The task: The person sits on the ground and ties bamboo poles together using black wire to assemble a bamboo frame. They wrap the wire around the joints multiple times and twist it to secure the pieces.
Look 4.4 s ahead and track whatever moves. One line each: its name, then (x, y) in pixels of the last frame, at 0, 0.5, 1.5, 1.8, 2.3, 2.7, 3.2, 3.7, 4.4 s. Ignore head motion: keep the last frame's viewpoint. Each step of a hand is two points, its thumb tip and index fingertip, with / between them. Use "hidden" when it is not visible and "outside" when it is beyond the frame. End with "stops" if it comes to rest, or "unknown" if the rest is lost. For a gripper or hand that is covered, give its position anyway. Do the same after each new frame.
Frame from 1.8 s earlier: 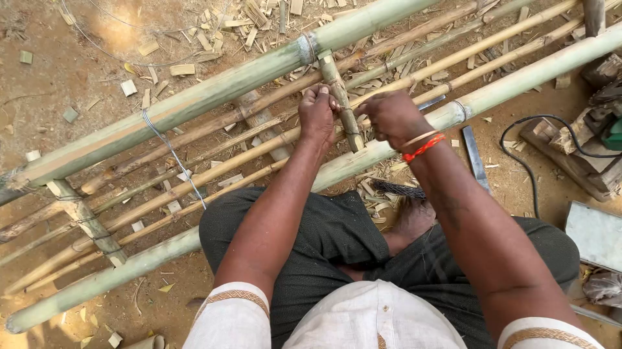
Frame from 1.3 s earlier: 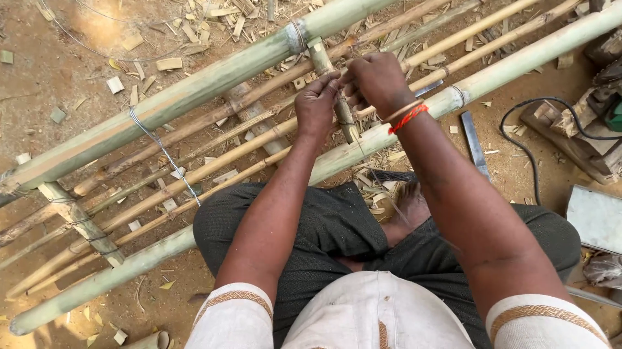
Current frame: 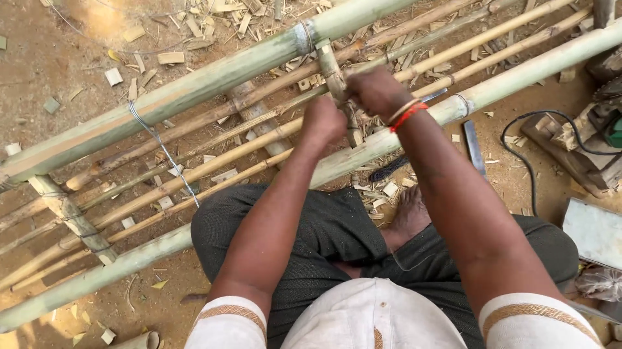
bundle of black wire: (389, 169) (386, 168) (386, 174) (385, 170) (376, 176) (376, 176) (376, 176) (376, 176) (382, 176)
left hand: (350, 111)/(345, 118) (344, 110)/(346, 117) (348, 114)/(343, 127) (347, 120)/(344, 126) (344, 107)/(341, 121) (349, 106)/(345, 120) (369, 95)/(348, 126) (349, 64)/(355, 60) (317, 98)/(317, 99)
right hand: (341, 84)/(342, 99) (349, 84)/(350, 105) (382, 113)/(388, 114) (359, 106)/(363, 113) (353, 93)/(365, 108) (387, 64)/(384, 76) (395, 121)/(387, 119) (391, 135)/(384, 123) (394, 87)/(386, 87)

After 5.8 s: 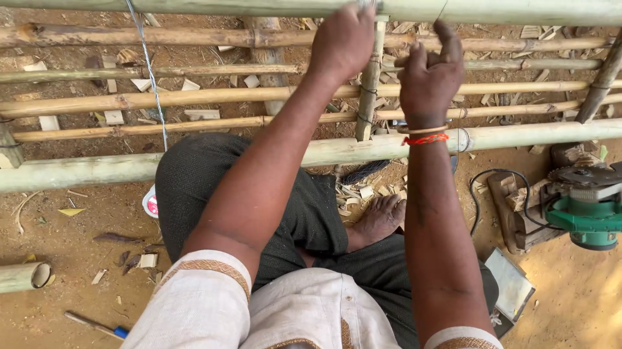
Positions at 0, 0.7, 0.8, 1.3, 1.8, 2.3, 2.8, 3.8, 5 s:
bundle of black wire: (364, 173) (368, 173) (367, 174) (371, 177) (371, 177) (371, 177) (371, 177) (365, 179) (371, 188)
left hand: outside/(372, 29) (361, 73)/(355, 82) (362, 76)/(356, 82) (346, 72)/(343, 70) (348, 59)/(348, 61) (344, 23)/(352, 29) (369, 30)/(378, 41) (383, 32)/(392, 48) (416, 108)/(411, 116)
right hand: (419, 44)/(423, 26) (413, 87)/(420, 101) (409, 77)/(419, 90) (389, 82)/(383, 79) (396, 77)/(412, 74) (410, 114)/(413, 135) (409, 104)/(417, 121) (423, 50)/(418, 60) (391, 60)/(400, 63)

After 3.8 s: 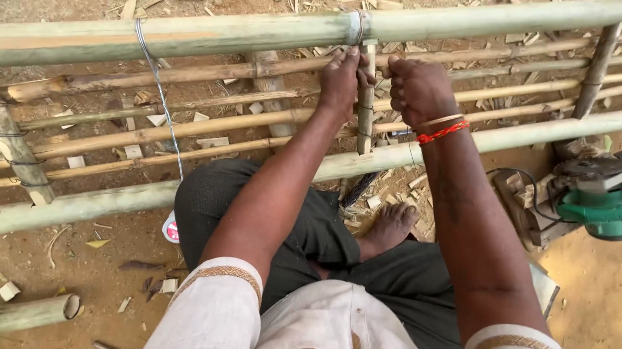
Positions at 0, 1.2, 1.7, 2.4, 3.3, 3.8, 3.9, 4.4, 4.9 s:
bundle of black wire: (359, 189) (366, 197) (365, 199) (367, 206) (361, 204) (377, 198) (380, 198) (383, 202) (377, 205)
left hand: (357, 51)/(369, 64) (399, 117)/(395, 125) (370, 91)/(366, 97) (374, 110)/(371, 115) (363, 88)/(360, 89) (362, 90)/(352, 99) (366, 93)/(352, 99) (363, 93)/(351, 100) (370, 85)/(352, 98)
right hand: (396, 62)/(392, 72) (369, 75)/(378, 77) (395, 98)/(394, 104) (380, 71)/(379, 89) (390, 85)/(387, 90) (390, 90)/(387, 101) (387, 90)/(387, 100) (379, 108)/(382, 107) (455, 128)/(445, 127)

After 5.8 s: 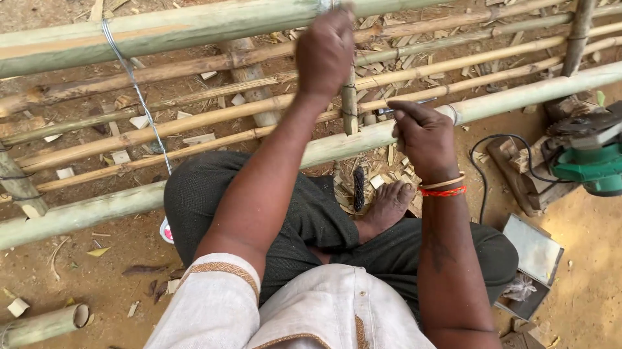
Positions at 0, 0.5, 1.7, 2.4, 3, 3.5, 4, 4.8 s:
bundle of black wire: (359, 188) (418, 145) (405, 165) (393, 165) (382, 141) (377, 84) (353, 91) (357, 96)
left hand: (349, 14)/(353, 19) (334, 39)/(333, 34) (309, 47)/(308, 54) (317, 18)/(324, 11) (294, 3)/outside outside (303, 46)/(305, 53) (293, 57)/(297, 42)
right hand: (395, 113)/(388, 104) (451, 87)/(446, 74) (393, 75)/(386, 72) (360, 79)/(358, 75) (354, 65)/(357, 65) (322, 45)/(312, 42) (388, 50)/(383, 58) (348, 47)/(344, 45)

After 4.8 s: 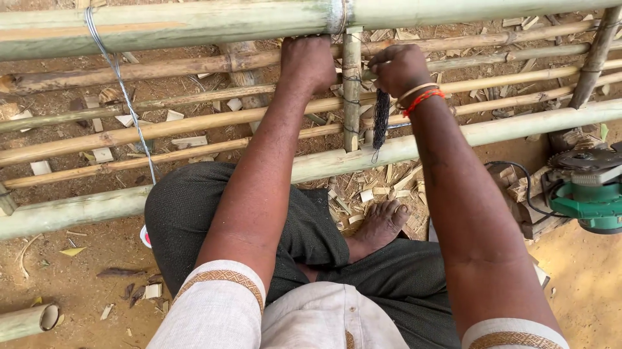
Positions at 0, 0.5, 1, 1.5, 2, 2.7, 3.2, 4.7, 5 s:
bundle of black wire: (381, 118) (374, 122) (372, 132) (368, 127) (361, 131) (379, 91) hidden (402, 62) (307, 46)
left hand: (318, 72)/(323, 58) (314, 58)/(315, 62) (330, 66)/(319, 56) (315, 41)/(317, 54) (322, 32)/(327, 29) (348, 40)/(364, 37) (340, 35)/(343, 36) (367, 33)/(371, 17) (346, 23)/(355, 23)
right hand: (373, 68)/(370, 65) (372, 68)/(367, 60) (350, 77)/(362, 84) (361, 47)/(365, 68) (362, 109)/(369, 106) (371, 91)/(374, 90) (386, 103)/(385, 125) outside/(388, 14) (368, 51)/(366, 41)

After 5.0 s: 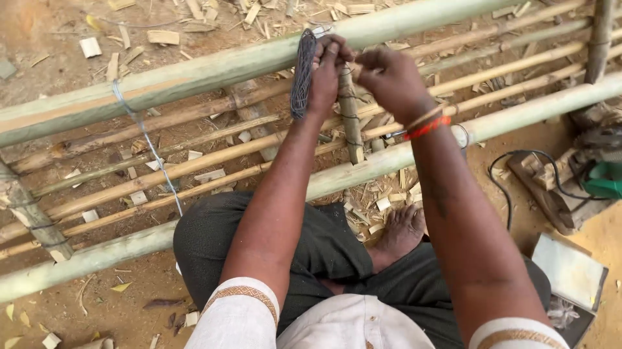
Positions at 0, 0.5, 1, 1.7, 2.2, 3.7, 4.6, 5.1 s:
bundle of black wire: (303, 73) (287, 73) (353, 80) (302, 105) (335, 113) (365, 162) (398, 112) (399, 123)
left hand: (336, 44)/(345, 42) (336, 54)/(345, 53) (369, 83)/(378, 68) (383, 75)/(372, 96) (357, 62)/(345, 69) (362, 98)/(352, 110) (344, 56)/(347, 54) (346, 57)/(338, 50)
right hand: (357, 68)/(355, 58) (373, 47)/(382, 57) (351, 44)/(346, 40) (364, 53)/(367, 70) (363, 79)/(363, 95) (371, 25)/(361, 59) (357, 65)/(364, 65) (365, 69)/(362, 65)

